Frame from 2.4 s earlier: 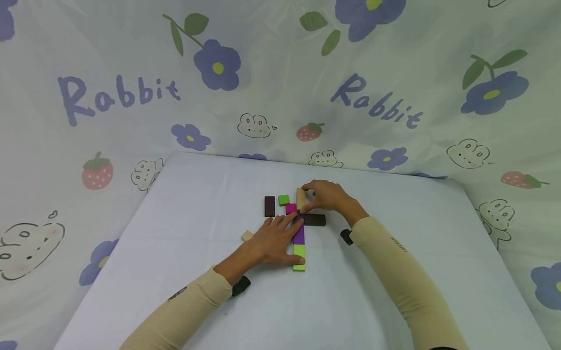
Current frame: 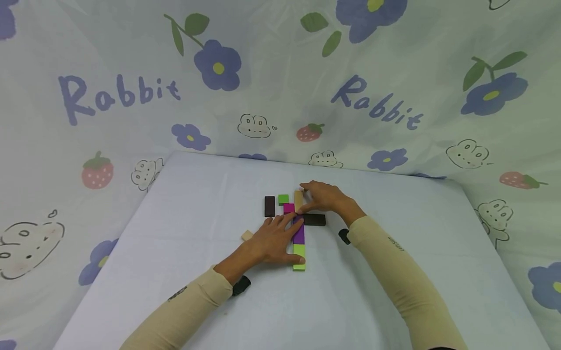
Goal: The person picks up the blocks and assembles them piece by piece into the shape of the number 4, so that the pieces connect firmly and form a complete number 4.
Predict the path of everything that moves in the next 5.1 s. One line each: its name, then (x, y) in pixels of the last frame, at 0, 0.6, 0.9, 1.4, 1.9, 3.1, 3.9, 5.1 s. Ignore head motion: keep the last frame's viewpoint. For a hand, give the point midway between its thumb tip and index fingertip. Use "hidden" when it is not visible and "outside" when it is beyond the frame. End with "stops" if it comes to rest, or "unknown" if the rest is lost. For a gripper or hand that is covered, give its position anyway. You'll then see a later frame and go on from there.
right hand: (290, 199) (300, 206) (297, 219) unknown

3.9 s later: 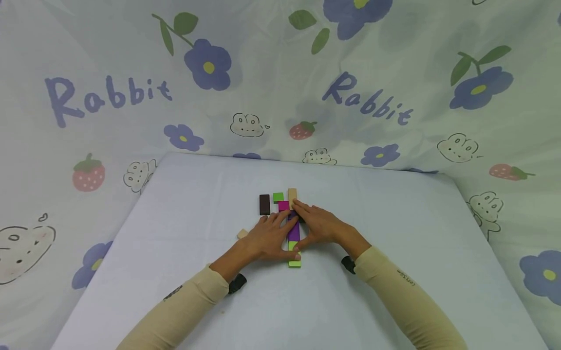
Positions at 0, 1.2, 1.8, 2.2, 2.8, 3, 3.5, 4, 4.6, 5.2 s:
light wooden rectangular block: (243, 234) (243, 234) (255, 242) (257, 241) (260, 236) (262, 233) (269, 226) (276, 221) (280, 217) (280, 215)
dark brown rectangular block: (265, 204) (265, 204) (265, 204) (265, 204) (265, 204) (265, 204) (265, 204) (265, 204) (266, 195) (266, 192)
left hand: (290, 237) (255, 244) (247, 243) (246, 246) (249, 240) (251, 237) (259, 229) (266, 225) (269, 221) (269, 216)

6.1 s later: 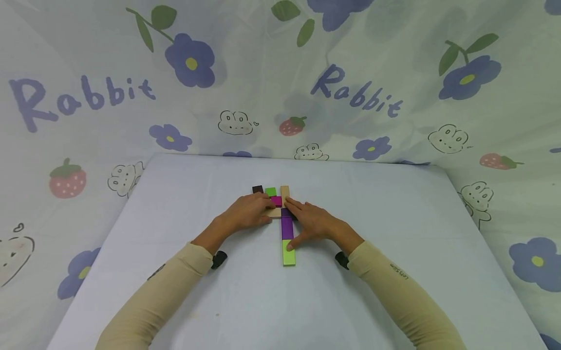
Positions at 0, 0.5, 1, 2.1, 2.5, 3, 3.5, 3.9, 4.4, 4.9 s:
magenta cube block: (276, 201) (276, 200) (276, 199) (276, 199) (276, 199) (276, 196) (274, 194) (269, 193) (258, 195) (250, 200)
left hand: (262, 215) (263, 215) (263, 207) (269, 200) (269, 200) (268, 196) (267, 195) (263, 195) (251, 196) (243, 202)

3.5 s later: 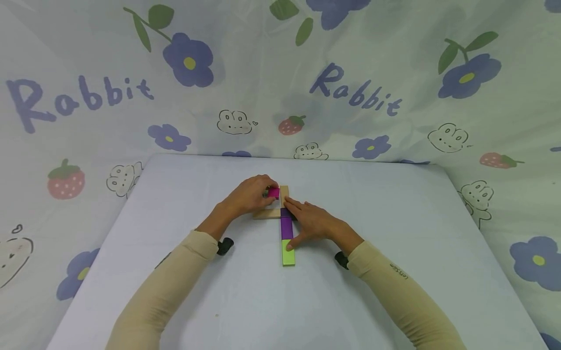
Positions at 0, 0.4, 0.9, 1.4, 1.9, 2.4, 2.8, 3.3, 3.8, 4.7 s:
magenta cube block: (273, 193) (268, 193) (257, 195) (249, 199) (247, 208) (247, 210) stops
left hand: (266, 194) (262, 195) (250, 196) (242, 202) (240, 210) (240, 213) (239, 214) (240, 215) (240, 215) (244, 204)

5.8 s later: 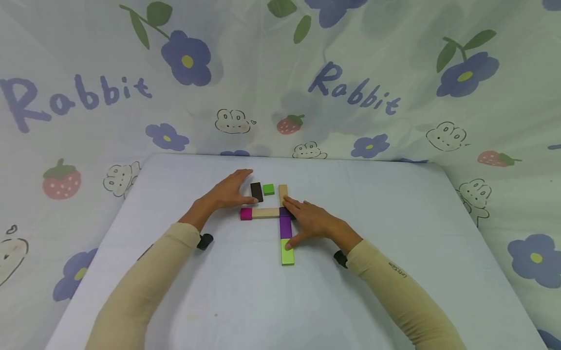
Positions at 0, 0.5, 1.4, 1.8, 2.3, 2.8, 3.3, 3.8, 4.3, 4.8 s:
dark brown rectangular block: (257, 193) (257, 193) (256, 191) (256, 191) (253, 191) (249, 193) (246, 196) stops
left hand: (244, 186) (246, 189) (245, 192) (247, 192) (244, 191) (240, 194) (237, 197) stops

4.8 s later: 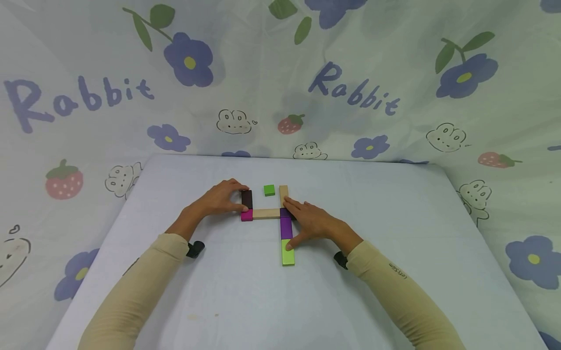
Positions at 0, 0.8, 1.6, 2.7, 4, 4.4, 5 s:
left hand: (237, 200) (238, 201) (240, 194) (257, 183) (263, 188) stops

